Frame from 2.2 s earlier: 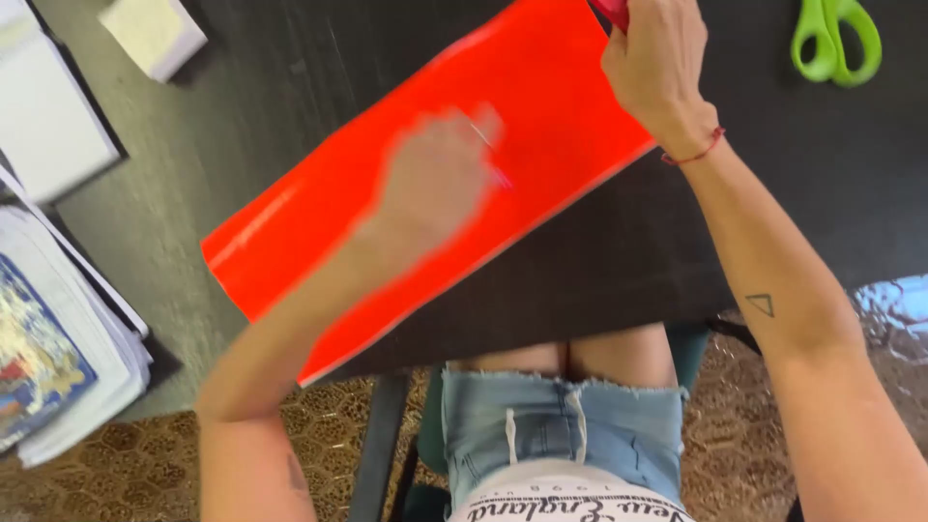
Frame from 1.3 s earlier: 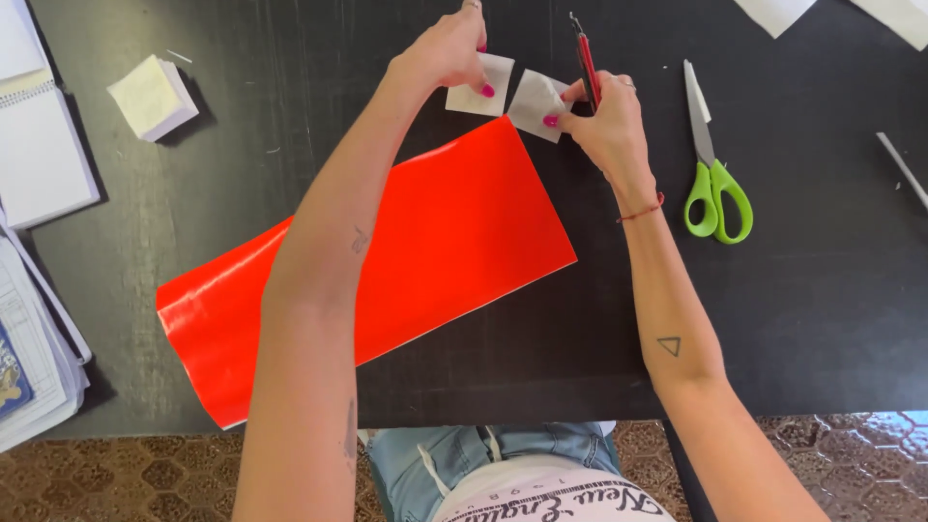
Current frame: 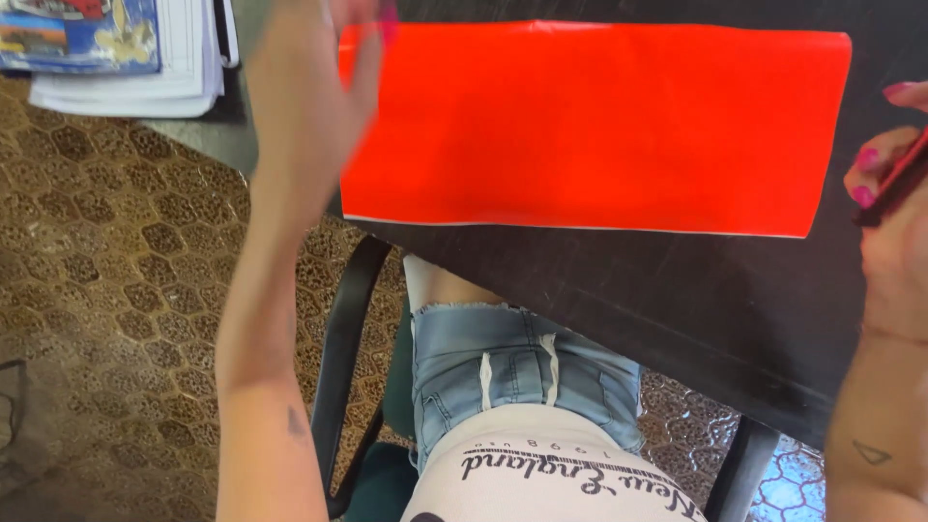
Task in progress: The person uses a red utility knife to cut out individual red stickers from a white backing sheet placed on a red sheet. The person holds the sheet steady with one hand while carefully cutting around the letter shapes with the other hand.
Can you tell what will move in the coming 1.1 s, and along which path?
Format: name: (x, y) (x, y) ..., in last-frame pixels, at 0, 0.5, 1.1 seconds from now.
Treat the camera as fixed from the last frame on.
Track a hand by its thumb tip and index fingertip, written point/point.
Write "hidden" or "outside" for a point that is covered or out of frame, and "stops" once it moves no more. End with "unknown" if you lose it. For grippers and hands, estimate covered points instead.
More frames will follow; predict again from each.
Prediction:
red vinyl sticker sheet: (587, 128) (565, 151) (535, 148)
red utility knife: (902, 174) (744, 111) (920, 43)
right hand: outside/(898, 90) (775, 104)/(708, 102) (841, 36)/(862, 35)

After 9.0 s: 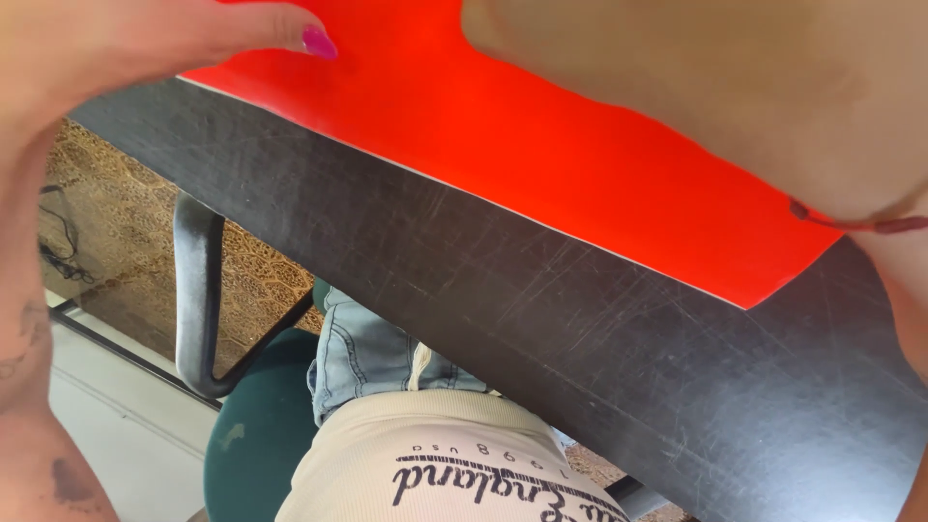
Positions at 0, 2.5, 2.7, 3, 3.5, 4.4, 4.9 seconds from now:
red vinyl sticker sheet: hidden (425, 38) (422, 31) (419, 17) outside outside outside

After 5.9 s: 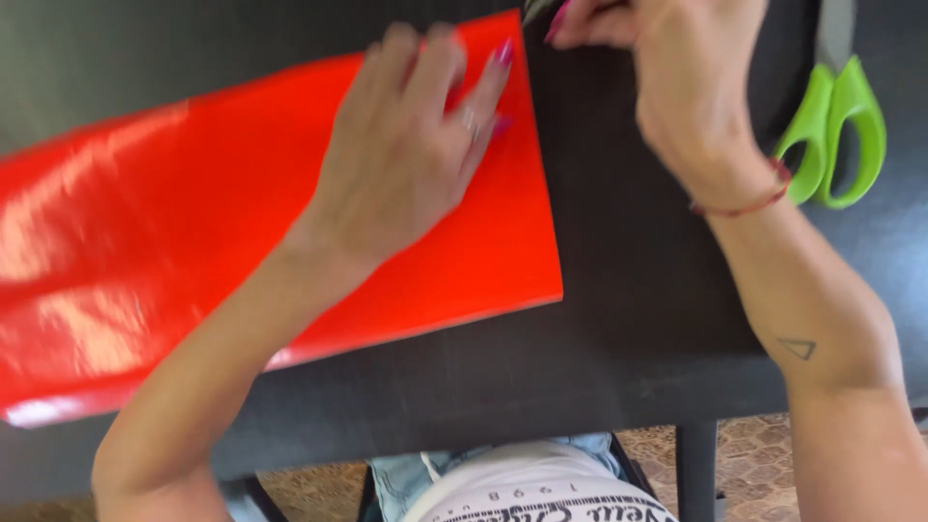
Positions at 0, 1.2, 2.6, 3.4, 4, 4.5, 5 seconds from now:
red vinyl sticker sheet: (268, 225) (335, 265) (311, 271) (330, 273) stops
red utility knife: (558, 7) outside (561, 240) (522, 186) (514, 190) (509, 195) (505, 197)
left hand: (497, 102)/(492, 54) (493, 102)/(491, 33) (470, 68)/(480, 24) (481, 15)/(474, 32) (464, 14)/(482, 35) unknown
right hand: outside outside (610, 200)/(564, 196) (559, 156)/(499, 69) (561, 152)/(491, 75) (567, 165)/(482, 89) (565, 167)/(488, 94)

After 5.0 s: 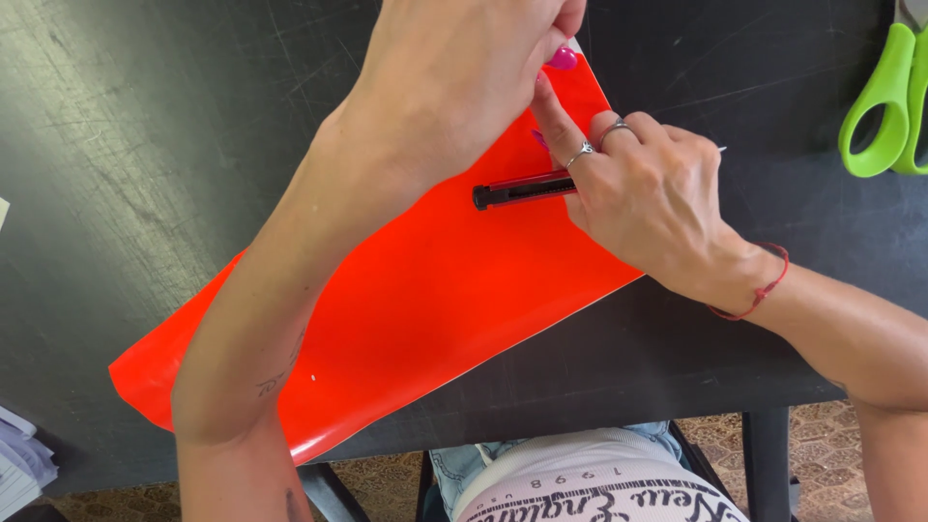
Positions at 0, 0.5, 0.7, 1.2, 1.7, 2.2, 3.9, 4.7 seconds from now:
red vinyl sticker sheet: (384, 273) (401, 266) (386, 270) (369, 281) (370, 278) (380, 277) (426, 281) (437, 266)
red utility knife: (563, 183) (567, 185) (582, 186) (582, 172) (581, 174) (581, 181) (593, 269) (577, 212)
left hand: (534, 21)/(543, 45) (541, 48)/(558, 60) (545, 15)/(541, 37) (531, 20)/(501, 56) (534, 28)/(511, 51) (554, 26)/(555, 42) (554, 69)/(542, 89) (582, 86)/(589, 97)
right hand: (624, 149)/(544, 81) (625, 150)/(532, 87) (637, 150)/(563, 83) (651, 160)/(571, 69) (647, 160)/(555, 75) (643, 146)/(554, 78) (640, 232)/(563, 165) (624, 202)/(572, 114)

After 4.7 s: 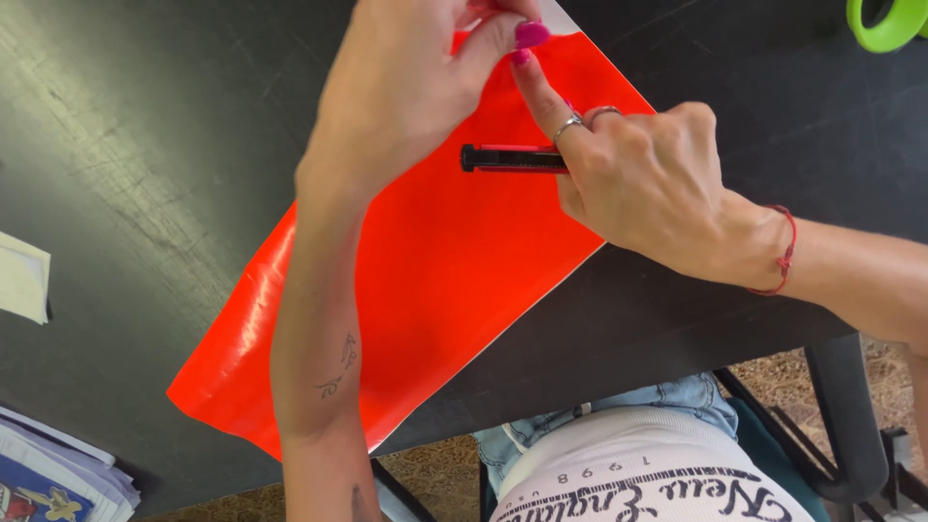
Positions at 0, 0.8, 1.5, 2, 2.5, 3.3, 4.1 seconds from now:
red vinyl sticker sheet: (420, 239) (430, 245) (436, 249) (436, 244) (380, 257) (384, 225) (386, 218)
red utility knife: (558, 160) (573, 187) (576, 186) (589, 188) (605, 100) outside outside
left hand: (519, 16)/(531, 28) (536, 23)/(531, 35) (533, 33)/(551, 35) (485, 93)/(527, 76) (478, 131)/(489, 98) (485, 125)/(475, 98) (489, 123)/(452, 99)
right hand: (607, 140)/(530, 57) (631, 168)/(552, 77) (632, 157)/(549, 74) (614, 175)/(559, 83) unknown

